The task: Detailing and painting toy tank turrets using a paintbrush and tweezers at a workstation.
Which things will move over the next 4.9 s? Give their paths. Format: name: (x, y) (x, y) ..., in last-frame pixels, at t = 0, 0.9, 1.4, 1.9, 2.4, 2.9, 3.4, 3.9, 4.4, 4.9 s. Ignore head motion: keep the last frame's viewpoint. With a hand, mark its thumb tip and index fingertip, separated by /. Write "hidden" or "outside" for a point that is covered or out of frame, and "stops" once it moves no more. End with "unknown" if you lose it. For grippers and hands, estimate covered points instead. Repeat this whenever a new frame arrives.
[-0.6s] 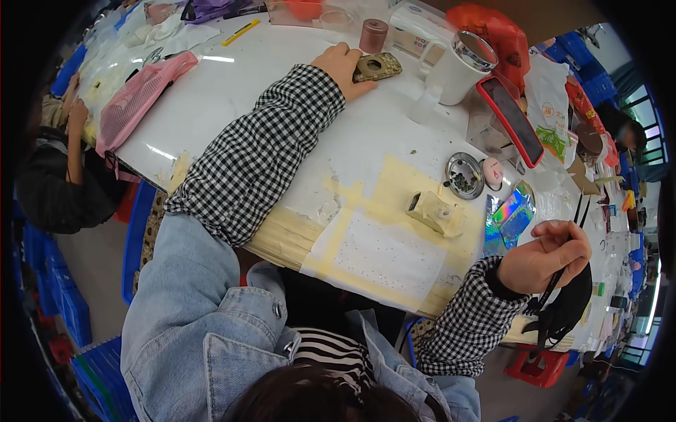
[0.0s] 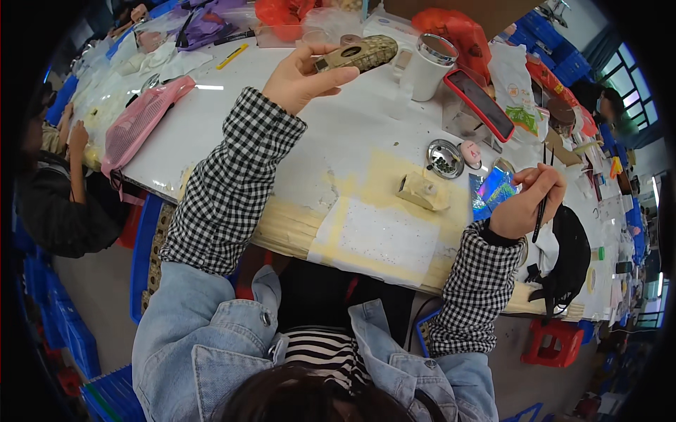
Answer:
camouflage toy tank turret: (359, 55) (388, 129) (390, 130) (403, 150) (405, 157) (405, 156) (400, 147) (394, 131) (397, 133) (399, 135)
black tweezers: (543, 198) (460, 216) (449, 207) (492, 206) (469, 198) (467, 198) (479, 204) (476, 221) (410, 249) (398, 244)
thin wooden toothpick: hidden (378, 154) (381, 155) (384, 171) (384, 176) (384, 176) (384, 170) (393, 154) stops
left hand: (348, 70)/(339, 50) (371, 104)/(394, 115) (376, 109)/(396, 116) (392, 123)/(410, 126) (397, 128)/(414, 133) (396, 128)/(414, 133) (386, 119)/(406, 126) (380, 108)/(400, 117) (383, 105)/(394, 117) (382, 105)/(393, 116)
right hand: (556, 175)/(540, 169) (450, 196)/(456, 181) (436, 194)/(445, 184) (471, 177)/(477, 169) (447, 170)/(452, 167) (443, 169)/(448, 166) (462, 183)/(468, 182) (468, 207)/(478, 182) (386, 247)/(386, 239) (371, 238)/(372, 232)

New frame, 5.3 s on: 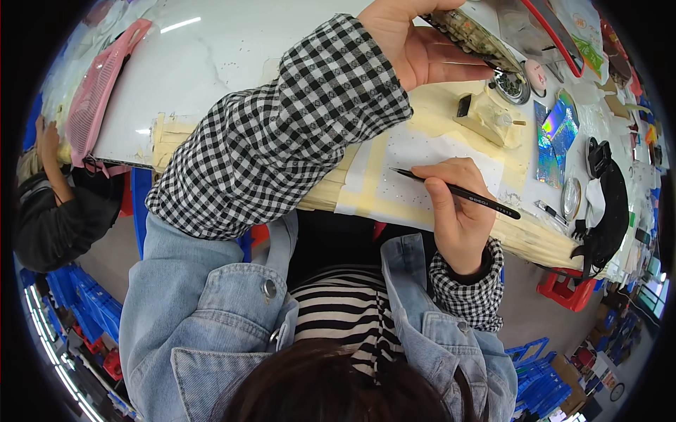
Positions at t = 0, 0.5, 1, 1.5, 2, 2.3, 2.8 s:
camouflage toy tank turret: (472, 38) (473, 34) (455, 24) stops
black tweezers: (458, 192) (492, 204) (581, 38) (566, 22) (528, 213) (466, 201) (458, 198)
thin wooden toothpick: (467, 64) (463, 60) (453, 56) (453, 56) (455, 50) stops
left hand: outside/(461, 11) outside/(459, 10) outside/(460, 4) outside/(459, 3) outside outside/(451, 5) outside/(451, 7)
right hand: (424, 180)/(425, 172) (476, 196)/(465, 180) (552, 27)/(565, 19) (539, 20)/(558, 14) (538, 249)/(539, 167) (434, 189)/(438, 177) (423, 184)/(425, 176)

